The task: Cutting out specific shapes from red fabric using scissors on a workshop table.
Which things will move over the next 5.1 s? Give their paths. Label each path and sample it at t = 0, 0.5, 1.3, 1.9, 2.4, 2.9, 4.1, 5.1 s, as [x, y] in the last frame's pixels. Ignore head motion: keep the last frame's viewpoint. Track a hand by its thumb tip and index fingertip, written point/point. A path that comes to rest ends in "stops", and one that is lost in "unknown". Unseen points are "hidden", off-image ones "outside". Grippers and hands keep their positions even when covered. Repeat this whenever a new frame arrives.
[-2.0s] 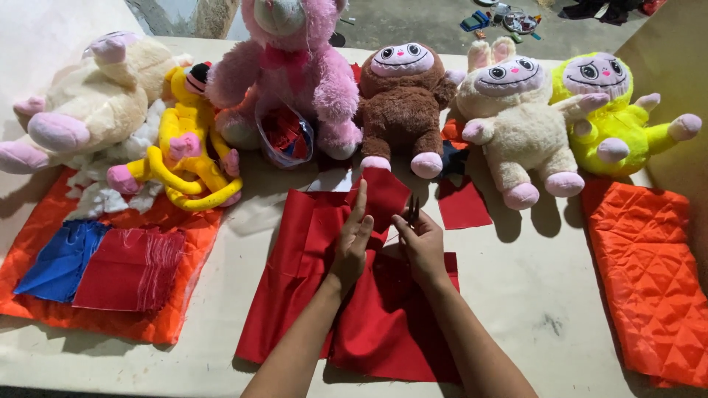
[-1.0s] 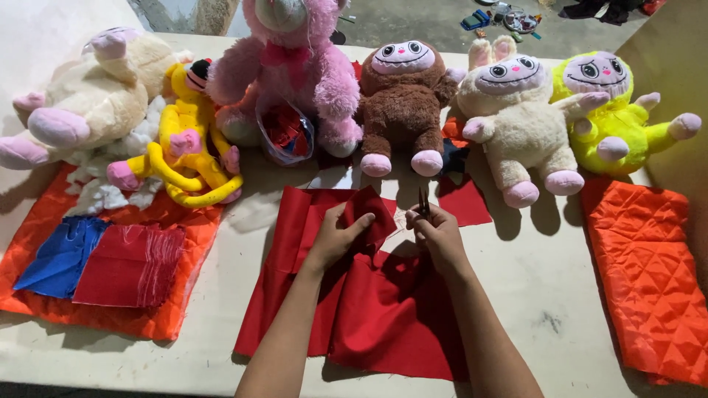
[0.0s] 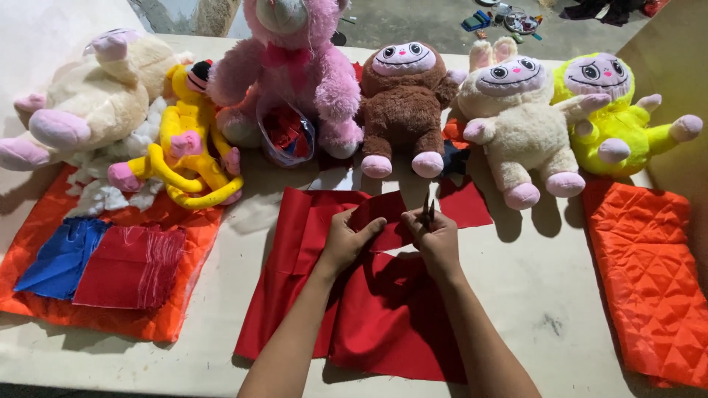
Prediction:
small red fabric piece: [382, 220] [386, 229] [377, 215] [350, 188] [371, 206] [387, 224] [423, 190] [428, 204]
small black scissors: [428, 212] [425, 212] [422, 210] [459, 206] [430, 214] [431, 211] [465, 211] [465, 219]
left hand: [395, 219]/[384, 226] [393, 224]/[384, 222] [364, 204]/[361, 203] [327, 193]/[321, 181] [349, 196]/[349, 188] [372, 209]/[369, 203] [387, 217]/[388, 225] [390, 230]/[388, 191]
right hand: [403, 213]/[404, 217] [405, 215]/[408, 215] [401, 215]/[401, 218] [436, 200]/[432, 209] [403, 218]/[404, 215] [401, 215]/[406, 219] [435, 205]/[439, 212] [449, 204]/[449, 211]

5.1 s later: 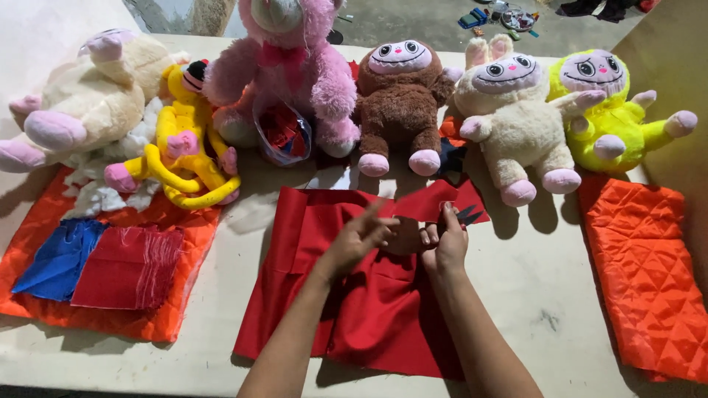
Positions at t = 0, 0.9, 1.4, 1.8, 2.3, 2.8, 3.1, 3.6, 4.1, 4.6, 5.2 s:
small red fabric piece: [426, 203] [385, 210] [362, 203] [361, 199] [374, 204] stops
small black scissors: [464, 218] [418, 209] [389, 218] stops
left hand: [388, 229]/[386, 191] [382, 218]/[374, 193] [364, 208]/[355, 188] [359, 200]/[347, 181] [373, 211]/[363, 185] [376, 216]/[364, 184] [376, 216]/[361, 181] [374, 214]/[352, 178] [374, 216]/[352, 179] [376, 217]/[357, 179] [379, 218]/[358, 181]
right hand: [447, 203]/[447, 211] [392, 212]/[398, 219] [388, 217]/[378, 238] [389, 211]/[379, 230] stops

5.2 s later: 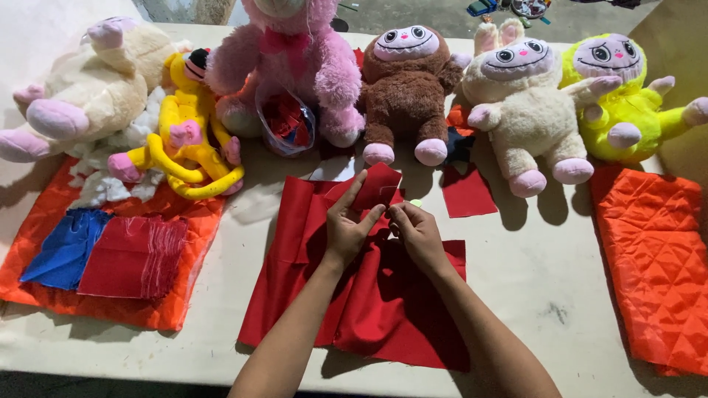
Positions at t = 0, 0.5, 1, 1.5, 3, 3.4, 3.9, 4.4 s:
small black scissors: [391, 210] [387, 212] [389, 212] [390, 210] [394, 207] [395, 205] [405, 208] [403, 202]
left hand: [382, 207]/[361, 169] [376, 203]/[360, 171] [380, 204]/[361, 171] [383, 207]/[362, 172] [376, 205]/[360, 178] [383, 207]/[364, 181] [375, 203]/[356, 178] [370, 195]/[373, 177]
right hand: [393, 205]/[386, 216] [389, 209]/[380, 219] [393, 206]/[381, 216] [393, 208]/[382, 217] [396, 206]/[387, 220] [398, 206]/[386, 217] [412, 203]/[399, 215] [414, 202]/[400, 183]

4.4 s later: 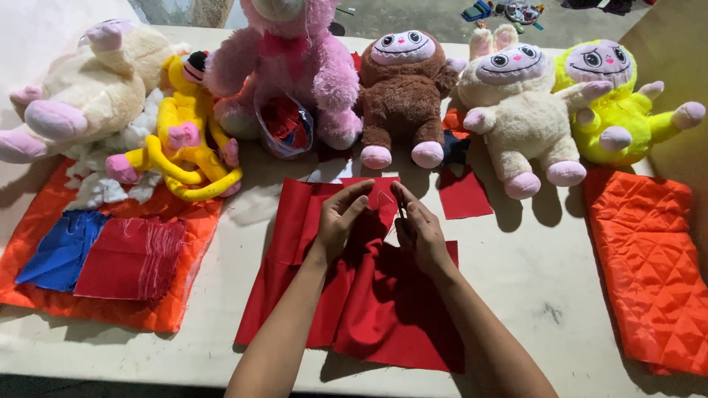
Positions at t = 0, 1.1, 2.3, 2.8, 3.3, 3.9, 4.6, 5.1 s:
small black scissors: [400, 203] [390, 219] [392, 219] [392, 218] [391, 217] [392, 218] [398, 207] [417, 205]
left hand: [368, 197]/[371, 179] [382, 207]/[376, 183] [385, 211]/[378, 179] [387, 213]/[380, 181] [387, 218]/[382, 185] [389, 223]/[387, 190] [378, 209]/[364, 175] [386, 213]/[383, 190]
right hand: [412, 203]/[398, 185] [394, 209]/[387, 229] [390, 210]/[391, 235] [393, 208]/[393, 233] [391, 209]/[390, 232] [396, 212]/[392, 230] [396, 213]/[392, 209] [399, 210]/[398, 212]

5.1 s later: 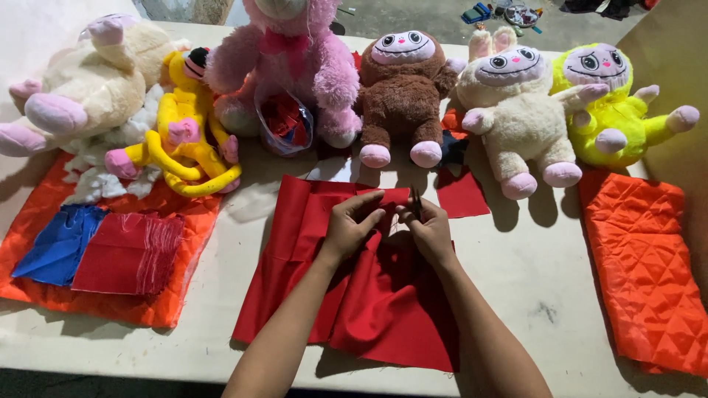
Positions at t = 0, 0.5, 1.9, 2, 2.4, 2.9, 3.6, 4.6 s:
small red fabric piece: [387, 206] [386, 206] [377, 245] [383, 239] [387, 226] [387, 219] [384, 216] [373, 189]
small black scissors: [416, 203] [404, 206] [396, 211] [405, 210] [421, 202] [424, 199] [422, 199] [408, 199]
left hand: [384, 212]/[382, 189] [372, 203]/[375, 191] [383, 218]/[384, 201] [378, 210]/[380, 198] [383, 213]/[376, 190] [376, 203]/[372, 182] [370, 205]/[369, 176] [353, 189]/[353, 169]
right hand: [397, 209]/[397, 211] [393, 220]/[389, 214] [381, 228]/[382, 222] [386, 228]/[386, 221] [401, 209]/[405, 207] [405, 205]/[410, 202] [398, 208]/[402, 202] [390, 206]/[388, 193]

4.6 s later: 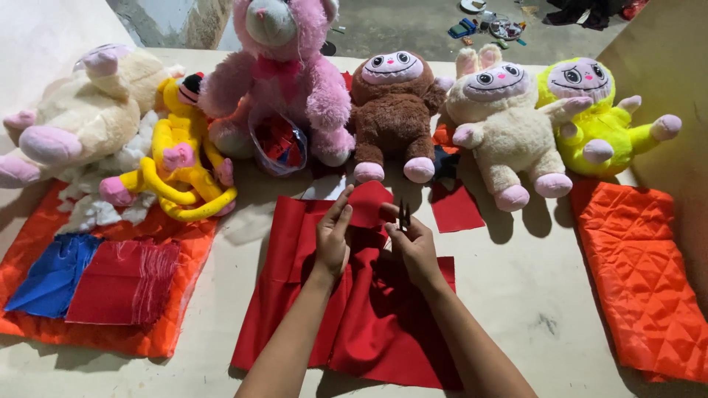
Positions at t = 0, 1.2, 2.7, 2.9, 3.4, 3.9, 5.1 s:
small black scissors: [404, 216] [381, 229] [379, 231] [379, 228] [383, 231] [380, 228] [385, 224]
left hand: [348, 207]/[348, 187] [372, 223]/[356, 194] [371, 222]/[343, 193] [369, 221]/[341, 193] [365, 219]/[335, 190] [372, 224]/[346, 189] [374, 226]/[349, 187]
right hand: [386, 223]/[383, 210] [382, 223]/[372, 234] [381, 224]/[370, 236] [382, 223]/[370, 237] [385, 221]/[378, 242] [383, 223]/[372, 236] [392, 218]/[383, 239]

